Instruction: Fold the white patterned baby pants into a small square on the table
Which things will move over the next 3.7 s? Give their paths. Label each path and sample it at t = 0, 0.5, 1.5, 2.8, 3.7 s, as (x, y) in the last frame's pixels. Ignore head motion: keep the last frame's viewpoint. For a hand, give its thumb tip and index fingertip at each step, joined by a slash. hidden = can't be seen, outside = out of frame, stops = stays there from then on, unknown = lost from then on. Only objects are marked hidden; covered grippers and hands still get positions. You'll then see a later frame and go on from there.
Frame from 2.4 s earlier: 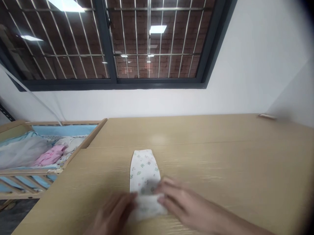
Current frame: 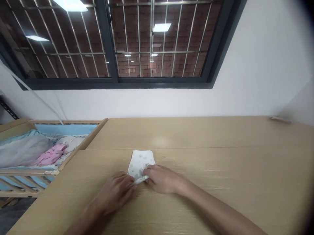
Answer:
white patterned baby pants: (141, 166) (141, 164) (143, 159) (144, 157) (142, 162)
left hand: (132, 185)/(134, 183) (131, 168)/(132, 170) (149, 170)/(147, 155) (136, 162)/(135, 156) (154, 184)/(152, 168)
right hand: (148, 178)/(147, 179) (148, 158)/(149, 160) (145, 167)/(139, 153) (149, 148)/(148, 138) (137, 159)/(131, 152)

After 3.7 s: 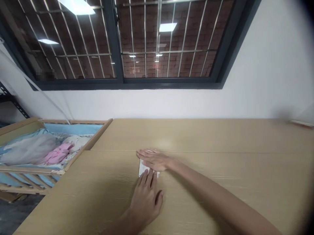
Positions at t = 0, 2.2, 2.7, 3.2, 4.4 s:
white patterned baby pants: hidden hidden outside (118, 223) (156, 177)

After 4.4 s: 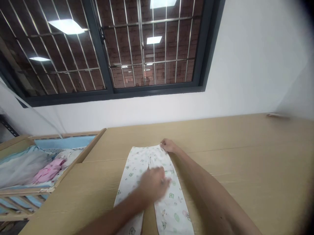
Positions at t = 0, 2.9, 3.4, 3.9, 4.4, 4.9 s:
white patterned baby pants: (150, 183) (133, 194) (135, 194) (136, 198) (141, 176) (139, 172)
right hand: (162, 145)/(161, 144) (130, 184)/(128, 177) unknown

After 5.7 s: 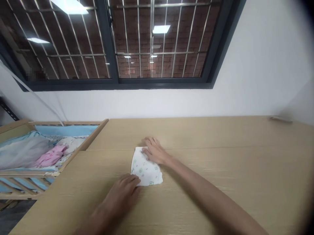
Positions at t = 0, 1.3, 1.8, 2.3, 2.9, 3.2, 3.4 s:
white patterned baby pants: (146, 168) (144, 159) (144, 157) (144, 161) (146, 156) (145, 160) (147, 162)
left hand: (139, 186)/(141, 184) (133, 155)/(132, 157) (150, 167)/(143, 152) (144, 173)/(140, 158) (135, 160)/(139, 157) (140, 164)/(137, 156) (141, 165)/(138, 161)
right hand: (143, 148)/(142, 142) (150, 151)/(151, 148) (143, 165)/(137, 155) (150, 161)/(147, 149) (154, 156)/(149, 148) (149, 148)/(149, 138) (146, 151)/(148, 143)

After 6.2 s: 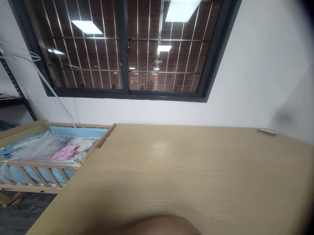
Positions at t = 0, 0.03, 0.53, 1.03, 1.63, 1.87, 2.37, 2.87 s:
white patterned baby pants: hidden hidden hidden (143, 178) (156, 178) (156, 175) (156, 174) (156, 172)

